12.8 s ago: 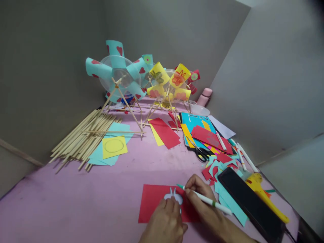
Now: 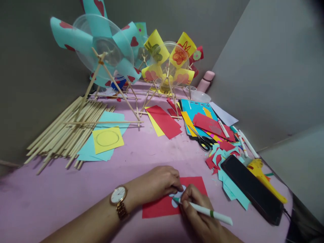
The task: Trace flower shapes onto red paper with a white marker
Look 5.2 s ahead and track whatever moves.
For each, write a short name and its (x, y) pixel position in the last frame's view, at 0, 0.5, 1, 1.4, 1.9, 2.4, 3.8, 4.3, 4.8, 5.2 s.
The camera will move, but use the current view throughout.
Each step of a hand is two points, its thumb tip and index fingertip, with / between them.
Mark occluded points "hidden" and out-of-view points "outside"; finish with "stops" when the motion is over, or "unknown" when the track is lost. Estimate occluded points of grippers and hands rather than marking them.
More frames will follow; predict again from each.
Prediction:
white marker with green tip: (204, 211) (202, 211) (202, 212) (203, 211) (208, 206) hidden (205, 215) (205, 217) (205, 219) (205, 219)
right hand: (182, 200)/(184, 209) (180, 199)/(183, 209) (182, 199)/(184, 209) (183, 196)/(185, 208) (187, 193)/(188, 206) unknown

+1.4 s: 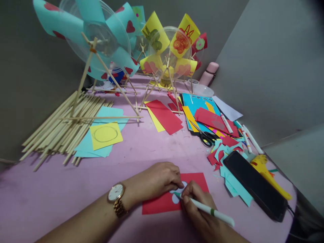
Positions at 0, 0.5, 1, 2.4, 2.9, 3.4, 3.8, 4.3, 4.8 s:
white marker with green tip: (204, 208) (209, 203) hidden (206, 212) (205, 214) (205, 216) (206, 217) stops
left hand: (183, 190)/(184, 196) (183, 190)/(185, 195) (182, 190)/(184, 195) (182, 192)/(181, 198) (182, 191)/(182, 198) (182, 191)/(183, 198) (182, 191)/(185, 197) (180, 198)/(184, 200) (180, 198)/(183, 201)

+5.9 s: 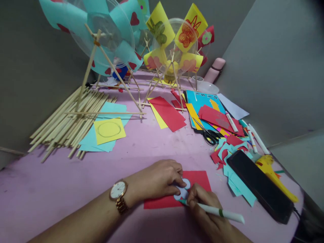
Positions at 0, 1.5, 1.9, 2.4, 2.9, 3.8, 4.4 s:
white marker with green tip: (212, 211) hidden (214, 203) (213, 205) (216, 204) (207, 211) (209, 211)

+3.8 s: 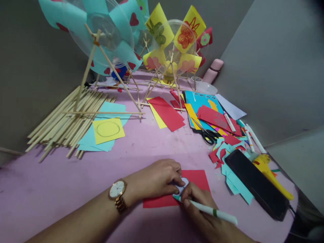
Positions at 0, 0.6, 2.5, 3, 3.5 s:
white marker with green tip: (206, 209) (208, 210) (213, 198) (208, 206) (203, 215)
right hand: (183, 197)/(187, 208) (186, 201)/(189, 211) (191, 190)/(195, 201) unknown

